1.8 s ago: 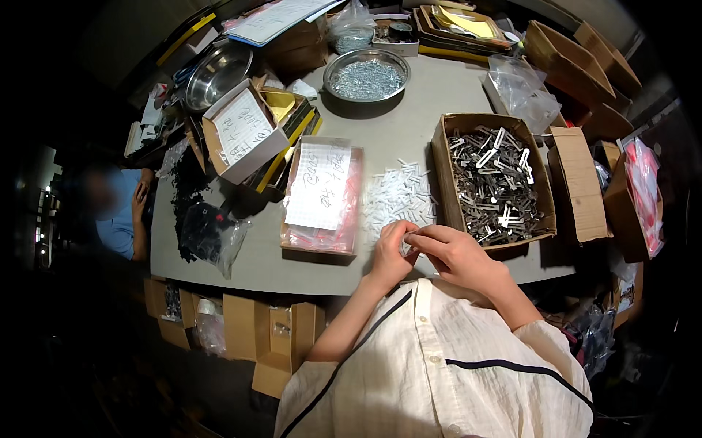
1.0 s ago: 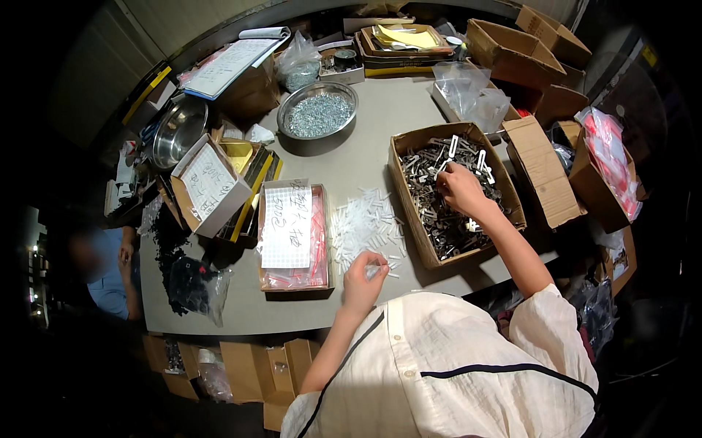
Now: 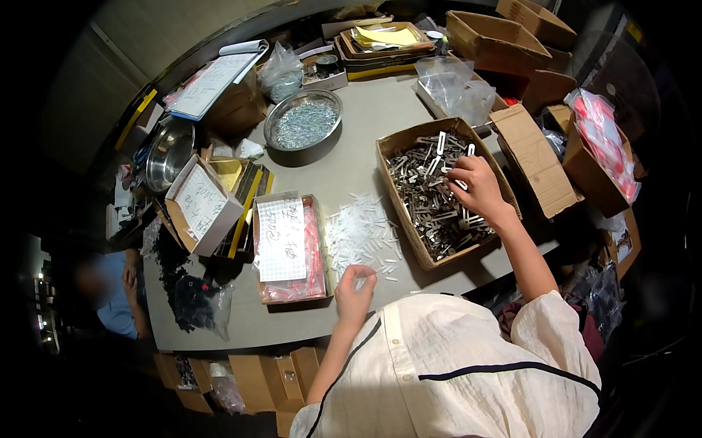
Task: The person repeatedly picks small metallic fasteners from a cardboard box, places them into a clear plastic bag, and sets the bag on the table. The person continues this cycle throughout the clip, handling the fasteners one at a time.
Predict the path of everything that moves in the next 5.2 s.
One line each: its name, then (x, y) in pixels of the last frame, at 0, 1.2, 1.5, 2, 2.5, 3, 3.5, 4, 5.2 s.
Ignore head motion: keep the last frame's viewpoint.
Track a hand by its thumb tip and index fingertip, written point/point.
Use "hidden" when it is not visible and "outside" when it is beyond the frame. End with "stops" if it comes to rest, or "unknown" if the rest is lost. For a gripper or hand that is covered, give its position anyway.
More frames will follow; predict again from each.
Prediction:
small clear zip bag: (360, 284) (364, 286) (364, 285) (364, 284) (362, 286) (363, 284) (362, 280) (383, 249) (383, 255)
slotted metal fasteners: (461, 184) (485, 180) (478, 188) (467, 184) (471, 152) (467, 148) (457, 160) (444, 179) (387, 249)
left hand: (372, 278)/(368, 273) (376, 279)/(374, 276) (377, 278)/(374, 276) (376, 277)/(374, 275) (373, 279)/(370, 275) (372, 278)/(370, 275) (372, 274)/(368, 271) (397, 242)/(391, 237) (406, 255)/(405, 237)
right hand: (450, 184)/(452, 179) (490, 177)/(488, 181) (478, 190)/(484, 188) (470, 183)/(472, 179) (471, 151)/(475, 149) (464, 150)/(469, 146) (460, 154)/(467, 150) (444, 171)/(447, 179) (400, 256)/(401, 247)

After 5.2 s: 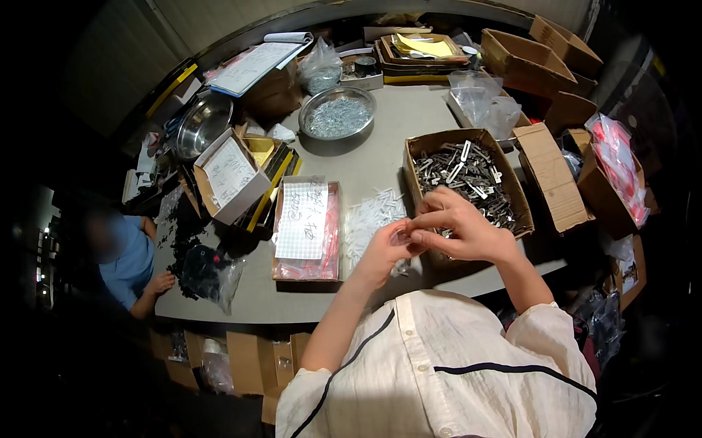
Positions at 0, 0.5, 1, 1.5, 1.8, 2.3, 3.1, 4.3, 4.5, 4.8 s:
small clear zip bag: (401, 242) (395, 246) (373, 274) (338, 293) (334, 300) (343, 308) (275, 326) (280, 355) stops
small clear zip bag: hidden hidden hidden hidden hidden hidden hidden (383, 265) (374, 267) (339, 279)
slotted metal fasteners: (407, 234) (404, 248) (376, 279) (339, 299) (339, 306) (346, 313) (278, 330) hidden hidden hidden
left hand: (423, 246)/(424, 230) (383, 230)/(391, 227) (360, 259)/(359, 257) (326, 285)/(327, 281) (324, 289)/(323, 285) (334, 302)/(331, 297) (259, 331)/(264, 327) (336, 267)/(339, 263) (362, 269)/(365, 264) (343, 274)/(341, 266)
right hand: (419, 242)/(420, 235) (414, 236)/(417, 222) (376, 268)/(375, 252) (352, 283)/(356, 267) (344, 293)/(338, 273) (348, 298)/(351, 291) (339, 252)/(336, 243) (386, 232)/(384, 235) (390, 235)/(387, 240) (404, 266)/(403, 256)

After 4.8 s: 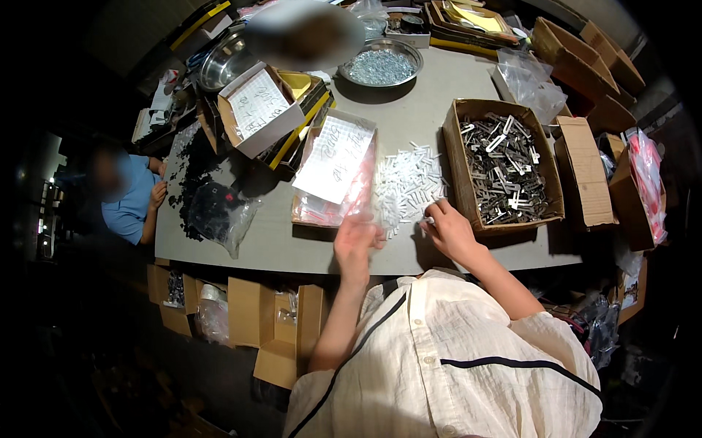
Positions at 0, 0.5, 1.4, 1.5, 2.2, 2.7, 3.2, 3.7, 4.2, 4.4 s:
small clear zip bag: (364, 230) (372, 242) (446, 223) (445, 223) (430, 225) (398, 229) (409, 231) (399, 234) stops
left hand: (371, 226)/(368, 217) (371, 232)/(370, 230) (444, 228)/(439, 218) (443, 227)/(441, 216) (436, 227)/(434, 217) (409, 230)/(403, 222) (421, 230)/(415, 222) (412, 232)/(406, 227) (406, 234)/(402, 229) (406, 234)/(402, 229)
right hand: (431, 227)/(431, 217) (436, 243)/(437, 238) (474, 225)/(457, 210) (481, 228)/(459, 214) (485, 163)/(483, 156) (501, 164)/(506, 157) (500, 165)/(500, 158) (487, 179)/(483, 170) (474, 169)/(478, 162) (480, 177)/(484, 168)

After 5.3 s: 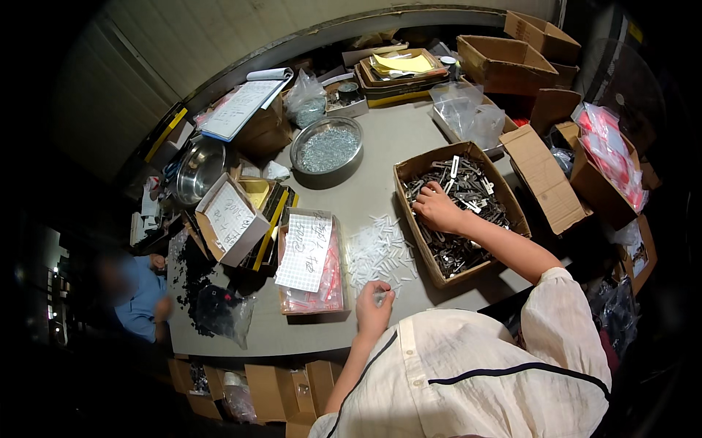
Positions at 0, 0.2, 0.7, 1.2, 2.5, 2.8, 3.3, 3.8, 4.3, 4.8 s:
small clear zip bag: (381, 298) (381, 297) (395, 278) (408, 273) (346, 313) (340, 325) (316, 328) (270, 372) (304, 383) (302, 384)
slotted metal fasteners: hidden hidden (435, 224) (409, 264) (357, 310) (354, 322) (330, 327) (275, 371) (308, 384) hidden
left hand: (391, 293)/(385, 289) (392, 293)/(386, 289) (404, 276)/(398, 269) (418, 270)/(413, 258) (338, 289)/(339, 291) (332, 300)/(332, 301) (304, 308)/(309, 309) (273, 351)/(279, 347) (300, 387)/(301, 382) (299, 351)/(282, 346)
right hand: (424, 214)/(420, 210) (424, 219)/(419, 210) (435, 230)/(439, 220) (413, 265)/(414, 256) (348, 292)/(353, 284) (342, 302)/(343, 295) (323, 299)/(332, 306) (343, 287)/(341, 275) (344, 280)/(344, 270) (336, 269)/(335, 265)

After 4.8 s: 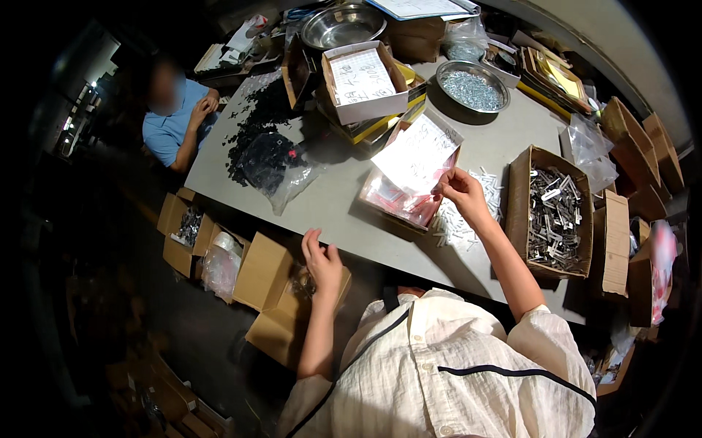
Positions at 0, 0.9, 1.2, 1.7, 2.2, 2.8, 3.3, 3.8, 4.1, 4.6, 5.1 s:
small clear zip bag: (427, 197) (422, 265) (425, 262) (441, 255) (478, 255) (488, 242) (498, 238) (483, 238) (478, 233) (519, 243) (519, 234)
slotted metal fasteners: hidden hidden hidden hidden hidden hidden hidden hidden (546, 207) (532, 218) (525, 208)
left hand: (331, 248)/(316, 234) (416, 261)/(419, 258) (427, 257)/(419, 259) (446, 257)/(437, 258) (468, 257)/(469, 250) (478, 247)/(488, 229) (484, 242)/(491, 231) (483, 249)/(483, 236) (482, 242)/(479, 231) (537, 228)/(537, 229) (526, 213)/(526, 210)
right hand: (439, 190)/(439, 186) (469, 239)/(478, 235) (476, 240)/(477, 236) (469, 254)/(471, 248) (491, 255)/(493, 247) (500, 262)/(489, 244) (514, 252)/(505, 242) (523, 216)/(525, 207) (544, 210)/(548, 205) (550, 226)/(552, 220) (532, 238)/(539, 219)

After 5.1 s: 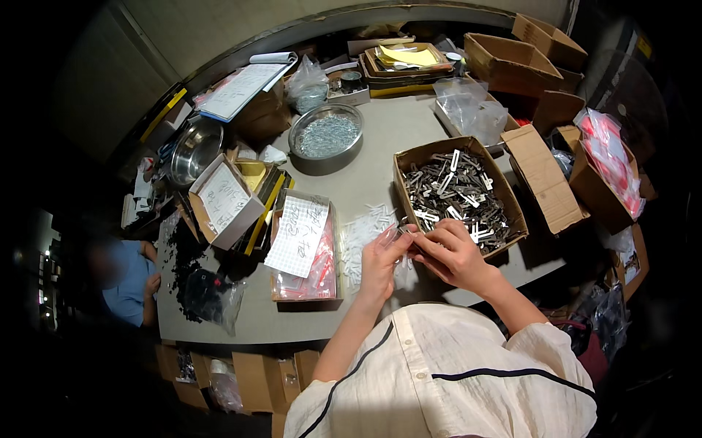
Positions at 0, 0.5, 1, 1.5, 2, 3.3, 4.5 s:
small clear zip bag: (403, 266) (406, 259) (384, 272) (327, 302) (262, 353) (282, 387) (282, 387)
small clear zip bag: hidden hidden hidden hidden hidden (337, 266) (368, 276)
slotted metal fasteners: (404, 232) (409, 255) (389, 278) (334, 306) (269, 353) hidden hidden
left hand: (408, 235)/(412, 228) (412, 257)/(404, 247) (387, 272)/(387, 256) (317, 287)/(319, 286) (254, 353)/(256, 353) (331, 270)/(329, 263) (368, 285)/(351, 262)
right hand: (428, 253)/(417, 237) (422, 258)/(420, 251) (393, 265)/(388, 258) (325, 288)/(330, 279) (311, 296)/(313, 288) (338, 265)/(334, 257) (395, 296)/(371, 291)

